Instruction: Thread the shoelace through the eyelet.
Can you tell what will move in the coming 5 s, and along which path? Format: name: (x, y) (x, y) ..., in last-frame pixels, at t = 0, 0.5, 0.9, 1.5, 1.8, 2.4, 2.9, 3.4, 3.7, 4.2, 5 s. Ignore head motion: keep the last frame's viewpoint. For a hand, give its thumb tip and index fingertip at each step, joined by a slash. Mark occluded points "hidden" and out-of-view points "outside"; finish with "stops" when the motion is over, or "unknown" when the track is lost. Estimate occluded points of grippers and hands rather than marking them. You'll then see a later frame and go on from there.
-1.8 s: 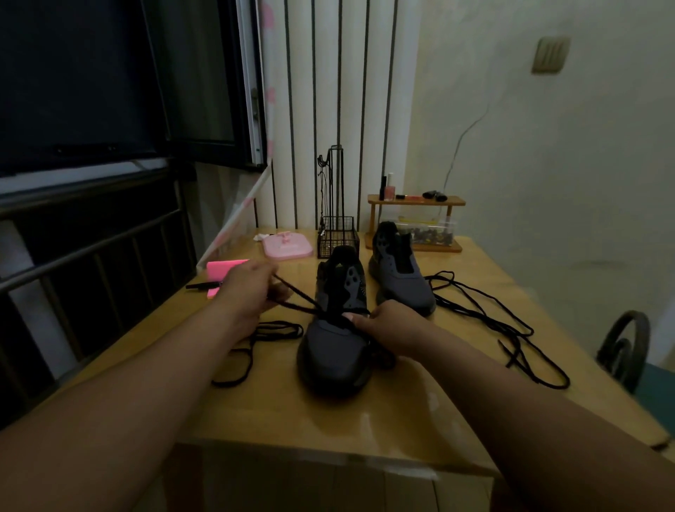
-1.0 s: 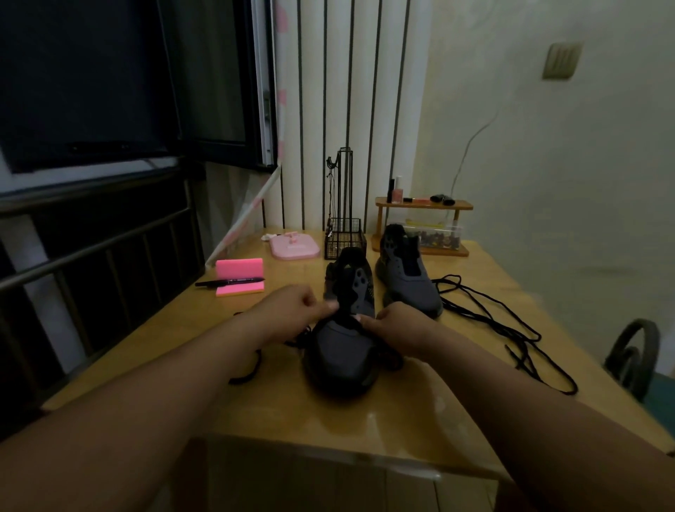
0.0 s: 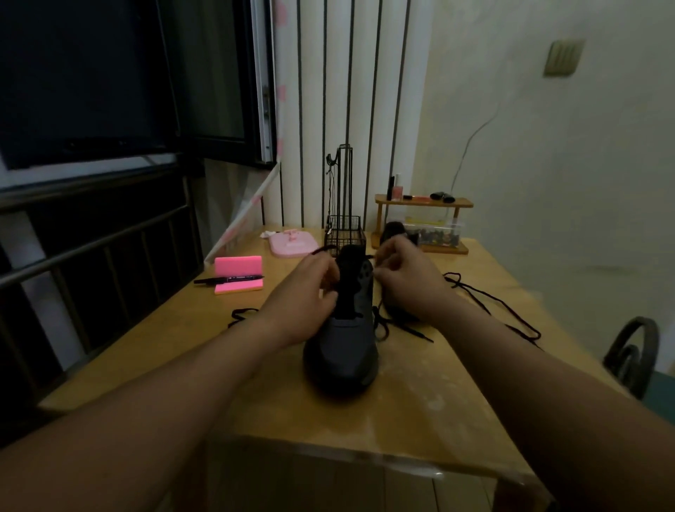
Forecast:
flat black shoelace: (378, 308) (343, 316) (335, 323) (378, 322) (377, 340) (379, 320) (381, 321) (383, 326) (383, 334) (318, 324) (319, 312)
left hand: (338, 293)/(343, 279) (347, 331)/(347, 306) (342, 320)/(340, 322) (347, 315)/(331, 314) (344, 313)/(328, 321) (344, 313)/(327, 322) (344, 314)/(327, 323) (344, 313)/(327, 323) (344, 313)/(328, 323) (304, 307)/(291, 310) (311, 279)/(309, 288)
right hand: (373, 268)/(372, 256) (341, 312)/(344, 324) (349, 304)/(363, 322) (366, 290)/(369, 301) (357, 306)/(365, 319) (396, 257)/(391, 266) (403, 261)/(398, 266) (387, 275)/(393, 291) (385, 301)/(396, 313) (344, 306)/(366, 301) (344, 311)/(364, 302)

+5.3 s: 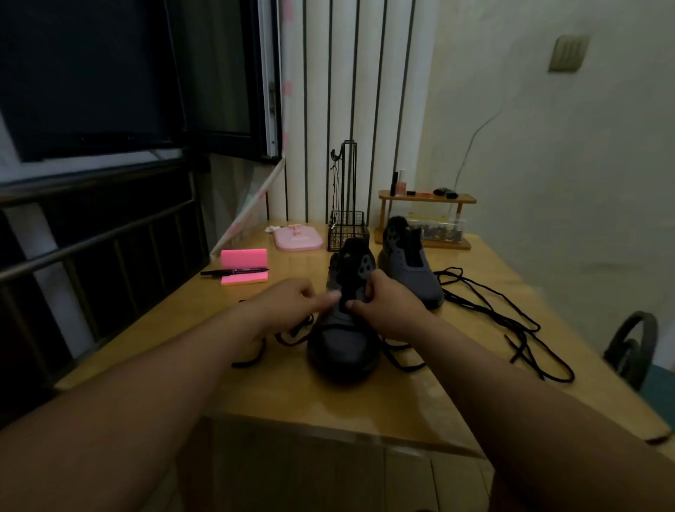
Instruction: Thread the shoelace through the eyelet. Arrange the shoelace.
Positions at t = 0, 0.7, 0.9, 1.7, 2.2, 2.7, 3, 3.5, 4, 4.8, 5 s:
dark gray sneaker: (346, 317) (345, 316) (345, 316) (345, 315) (352, 313) (346, 320) (347, 302) stops
flat black shoelace: (314, 325) (323, 303) (308, 324) (309, 338) (372, 340) (355, 271) (263, 225) (257, 322) (250, 332) (269, 331) (256, 334)
flat black shoelace: (256, 346) (256, 346) (256, 346) (256, 346) (256, 346) (256, 346) (256, 346) (233, 330) (233, 341) (252, 338) (234, 337)
left hand: (336, 293)/(319, 306) (319, 269)/(319, 281) (320, 270)/(309, 280) (295, 256)/(298, 265) (351, 310)/(354, 297) (366, 288)/(360, 252) (268, 235)/(279, 233) (249, 343)/(246, 320) (251, 364)/(246, 333) (264, 341)/(267, 329) (243, 339)/(250, 338)
right hand: (346, 302)/(366, 291) (347, 301)/(368, 294) (345, 301)/(368, 294) (344, 300)/(365, 294) (385, 352)/(387, 346) (358, 251)/(354, 261) (279, 204)/(281, 210) (279, 328)/(285, 321) (242, 341)/(244, 303) (266, 334)/(274, 334) (253, 360)/(259, 321)

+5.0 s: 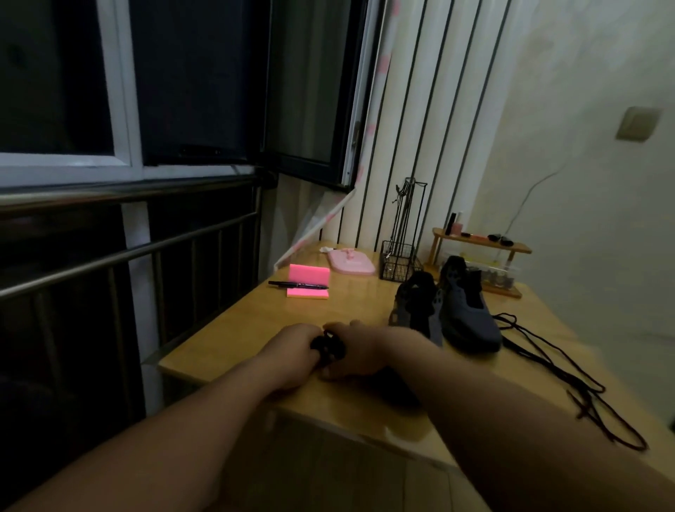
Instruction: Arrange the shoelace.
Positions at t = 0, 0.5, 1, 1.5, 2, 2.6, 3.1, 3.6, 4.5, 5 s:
flat black shoelace: (328, 346) (571, 328) outside hidden hidden hidden hidden hidden hidden hidden
flat black shoelace: (328, 346) (618, 351) outside hidden hidden hidden hidden hidden hidden hidden
round black shoelace: (559, 369) (559, 369) (559, 369) (559, 369) (559, 369) (559, 369) (610, 386) (615, 369) (578, 353) (563, 330)
left hand: (316, 350)/(323, 350) (564, 322)/(559, 313) outside outside (451, 293)/(448, 289) (541, 370)/(535, 371) (528, 377)/(518, 381) (610, 330)/(615, 285) (526, 291)/(536, 309) (513, 250)/(525, 269)
right hand: (326, 371)/(328, 335) (553, 299)/(517, 293) outside outside (538, 343)/(534, 350) (602, 374)/(596, 381) (620, 378)/(620, 388) (587, 303)/(583, 312) (577, 324)/(571, 329) (563, 342)/(554, 359)

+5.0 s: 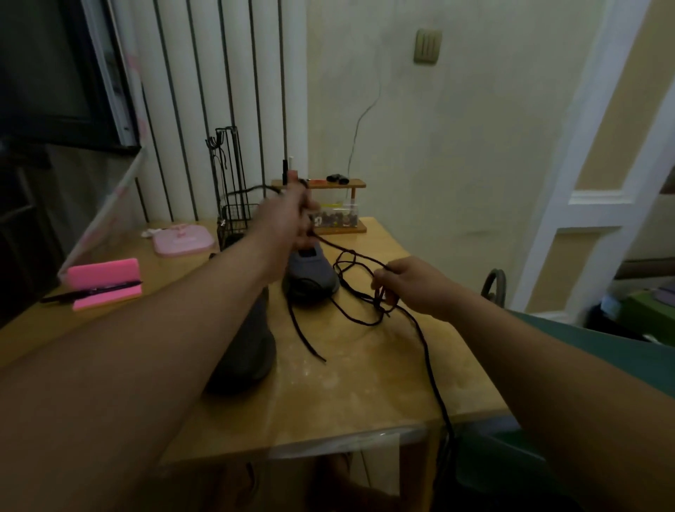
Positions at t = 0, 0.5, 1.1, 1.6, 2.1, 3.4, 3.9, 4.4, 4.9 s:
round black shoelace: (348, 264) (345, 282) (333, 261) (353, 279) (326, 256) (322, 244) (333, 322) (301, 330) (344, 319)
left hand: (303, 188)/(319, 207) (349, 237)/(357, 253) (277, 202)/(284, 199) (352, 231)/(362, 241) (276, 182)/(288, 182) (318, 165)/(326, 185) (285, 240)/(292, 248) (271, 220)/(288, 228) (300, 309)/(301, 308)
right hand: (375, 269)/(373, 287) (349, 261)/(356, 242) (368, 279)/(369, 287) (351, 248)/(351, 249) (369, 297)/(373, 298) (324, 160)/(317, 166) (359, 228)/(353, 233) (315, 257)/(307, 263) (387, 237)/(376, 225)

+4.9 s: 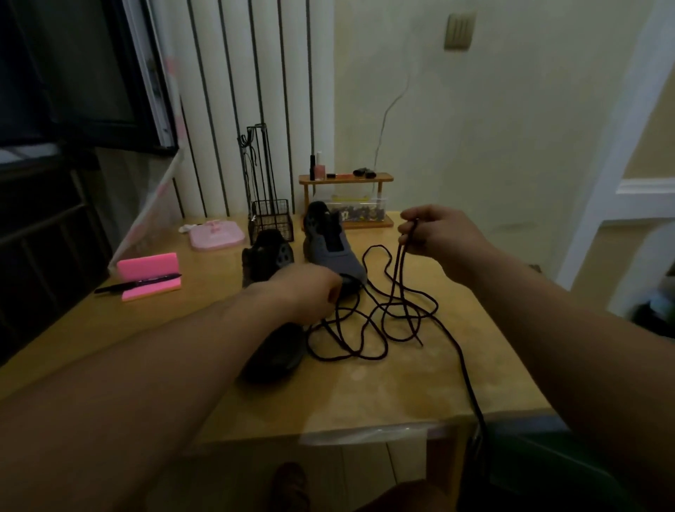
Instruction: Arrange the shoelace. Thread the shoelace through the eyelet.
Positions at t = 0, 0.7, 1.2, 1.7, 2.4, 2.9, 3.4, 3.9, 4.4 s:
round black shoelace: (374, 315) (377, 314) (374, 319) (359, 314) (319, 341) (325, 339) stops
left hand: (329, 303)/(330, 302) (336, 301)/(326, 306) (332, 316)/(324, 319) (275, 212)/(294, 215) (212, 266)/(226, 278) (231, 283)/(239, 299) (238, 287)/(238, 303) stops
right hand: (417, 233)/(405, 221) (406, 247)/(397, 248) (393, 250)/(384, 254) (360, 200)/(346, 206) (282, 233)/(277, 248) (285, 253)/(295, 271) (313, 310)/(316, 318) (307, 267)/(302, 275) (296, 281)/(303, 300)

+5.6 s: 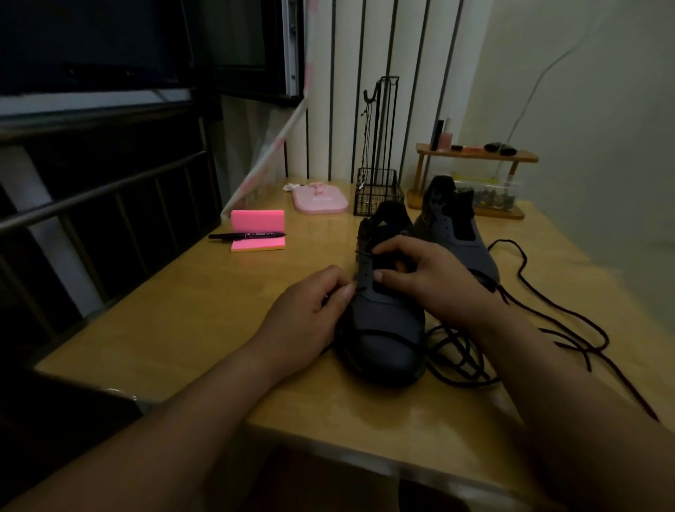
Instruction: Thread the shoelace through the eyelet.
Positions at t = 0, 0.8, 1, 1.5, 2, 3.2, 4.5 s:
dark gray sneaker: (382, 304) (382, 302) (382, 302) (382, 303) (381, 305) (385, 303) (394, 294)
round black shoelace: (443, 354) (446, 353) (447, 351) (448, 355) (447, 355) (455, 352) (470, 325)
left hand: (350, 289)/(349, 303) (364, 284)/(359, 296) (362, 285)/(352, 297) (354, 283)/(351, 296) (376, 294)/(358, 286) (374, 299)/(377, 257) (379, 251)/(372, 264)
right hand: (373, 273)/(371, 253) (376, 278)/(376, 274) (372, 281)/(369, 277) (375, 284)/(364, 282) (369, 283)/(370, 290) (382, 273)/(380, 272) (425, 192)/(422, 208)

